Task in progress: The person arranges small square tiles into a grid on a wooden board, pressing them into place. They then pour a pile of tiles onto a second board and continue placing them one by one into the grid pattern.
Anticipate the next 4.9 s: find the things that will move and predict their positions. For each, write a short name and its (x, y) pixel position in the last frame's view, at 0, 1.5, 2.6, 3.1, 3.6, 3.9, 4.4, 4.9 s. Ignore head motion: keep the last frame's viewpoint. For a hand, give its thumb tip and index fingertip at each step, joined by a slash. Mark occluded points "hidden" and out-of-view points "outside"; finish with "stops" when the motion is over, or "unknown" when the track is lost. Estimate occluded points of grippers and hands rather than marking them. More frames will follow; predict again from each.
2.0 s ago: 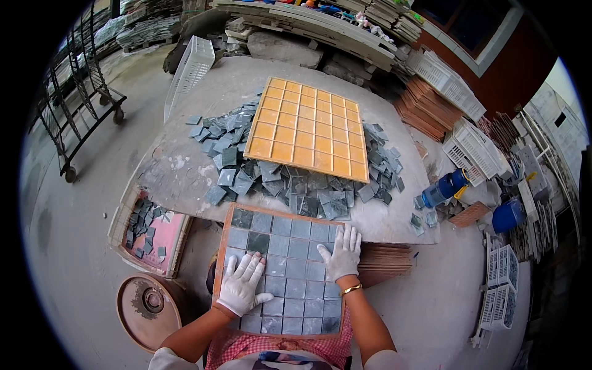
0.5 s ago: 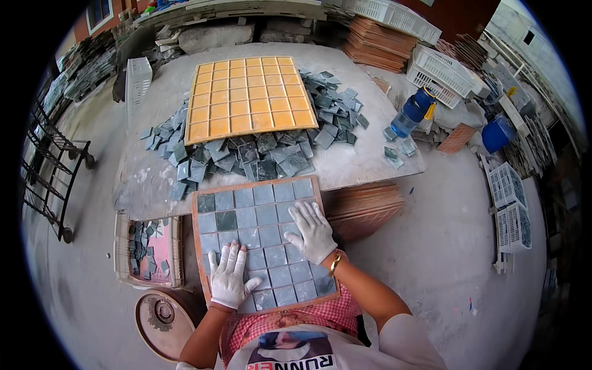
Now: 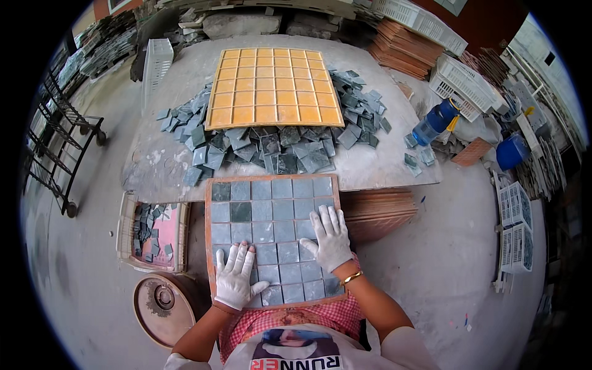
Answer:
blue-gray square tile: (333, 287) (333, 287) (333, 287) (333, 287) (333, 287) (327, 288) (331, 306) (329, 289)
left hand: (269, 286)/(249, 250) (279, 298)/(271, 265) (249, 299)/(227, 270) (248, 285)/(229, 256) (242, 305)/(224, 275) (242, 312)/(222, 280) (243, 312)/(222, 280) (248, 311)/(225, 279)
right hand: (305, 240)/(317, 212) (312, 284)/(321, 260) (258, 307)/(251, 274) (257, 284)/(252, 251) (349, 274)/(354, 258) (331, 294)/(333, 281) (337, 316)/(336, 310) (335, 289)/(333, 283)

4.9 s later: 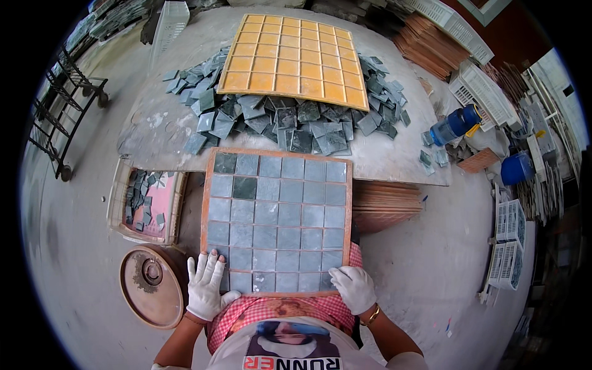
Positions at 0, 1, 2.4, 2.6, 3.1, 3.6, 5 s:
dark green square tile: (244, 188) (244, 189) (246, 197) (252, 185) (243, 196) (244, 198) (239, 259)
left hand: (240, 294)/(219, 258) (265, 281)/(255, 246) (265, 279)/(255, 247) (266, 278)/(255, 247) (264, 278)/(255, 248) (262, 277)/(251, 249) (235, 256)/(256, 249)
right hand: (334, 281)/(332, 273) (257, 199)/(255, 177) (265, 187)/(261, 183) (270, 177)/(267, 172) (260, 211)/(262, 190) (263, 201)/(262, 180) (256, 229)/(254, 236)

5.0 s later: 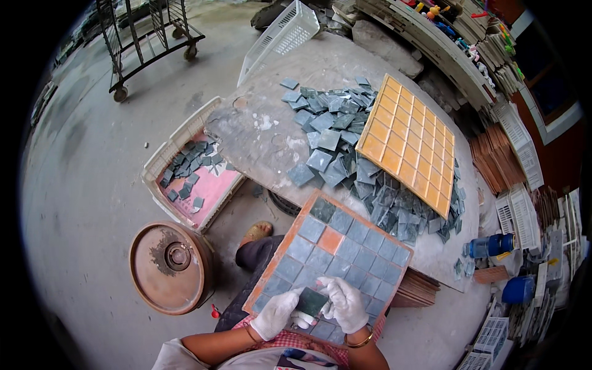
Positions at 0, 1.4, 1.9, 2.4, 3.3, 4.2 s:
dark green square tile: (311, 302) (307, 299) (310, 306) (325, 277) (330, 240) (329, 241)
dark green square tile: (323, 210) (323, 210) (323, 210) (323, 210) (323, 210) (329, 236)
left hand: (296, 293)/(309, 291) (296, 302)/(304, 282) (299, 309)/(303, 279) (294, 299)/(292, 269) (289, 293)/(294, 276) (292, 294)/(297, 279)
right hand: (332, 281)/(318, 282) (312, 317)/(319, 296) (313, 319)/(323, 288) (320, 289)/(333, 261) (330, 244)/(339, 231) (323, 244)/(330, 230)

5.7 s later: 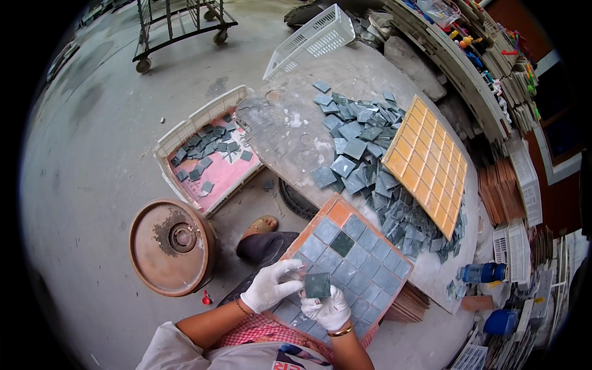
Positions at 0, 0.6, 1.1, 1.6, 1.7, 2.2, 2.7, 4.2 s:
dark green square tile: (317, 285) (303, 280) (302, 310) (324, 304) (319, 301) (316, 299) (312, 290) (309, 305)
left hand: (298, 282)/(303, 267) (279, 253)/(300, 254) (252, 218)/(285, 221) (294, 260)/(311, 253) (316, 287)/(325, 269) (318, 296)/(327, 279) (310, 279)/(318, 269) (309, 280)/(309, 287)
right hand: (336, 286)/(306, 282) (299, 296)/(300, 269) (309, 319)/(288, 298) (344, 309)/(306, 297) (337, 305)/(304, 298) (349, 281)/(314, 296) (317, 295)/(313, 293) (319, 298)/(313, 298)

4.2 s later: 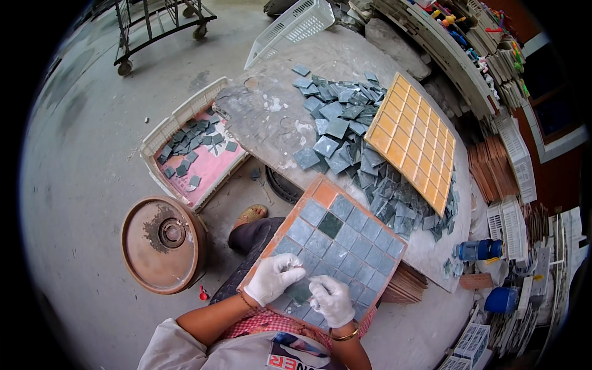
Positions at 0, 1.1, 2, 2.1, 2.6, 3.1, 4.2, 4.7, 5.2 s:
dark green square tile: (301, 290) (308, 277) (312, 282) (311, 284) (315, 268) (266, 296) (289, 281) stops
left hand: (300, 265)/(301, 272) (303, 280)/(312, 283) (303, 278)/(307, 278) (304, 280)/(303, 274) (283, 245)/(302, 250) (252, 225)/(283, 222) (267, 238)/(300, 245) stops
right hand: (311, 283)/(306, 283) (337, 261)/(336, 253) (321, 270)/(320, 265) (320, 271)/(319, 266) (315, 275)/(323, 264) (275, 302)/(273, 293) (315, 272)/(297, 272) (312, 273)/(298, 273) (307, 277)/(298, 272)

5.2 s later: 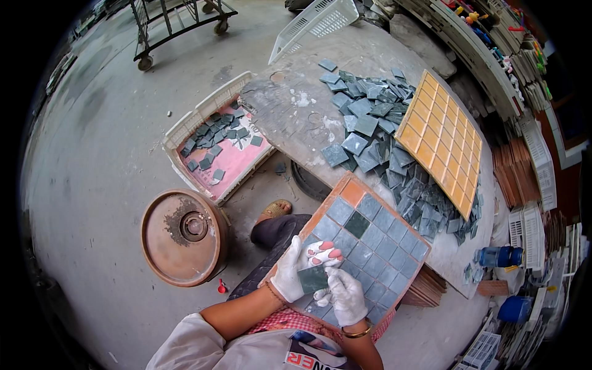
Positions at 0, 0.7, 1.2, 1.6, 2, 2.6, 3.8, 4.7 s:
dark green square tile: (313, 279) (315, 273) (362, 256) (368, 253) (364, 237) (356, 192) stops
left hand: (293, 235)/(328, 244) (296, 234)/(326, 234) (287, 234)/(306, 229) (298, 245)/(308, 235) (298, 248)/(309, 237) (302, 255)/(314, 245) (277, 239)/(285, 238) (380, 253)/(391, 221)
right hand: (329, 276)/(321, 271) (316, 286)/(320, 265) (381, 264)/(350, 250) (385, 264)/(358, 244) (374, 243)/(363, 229) (365, 190)/(363, 182) (354, 241)/(377, 221) (381, 282)/(393, 281)

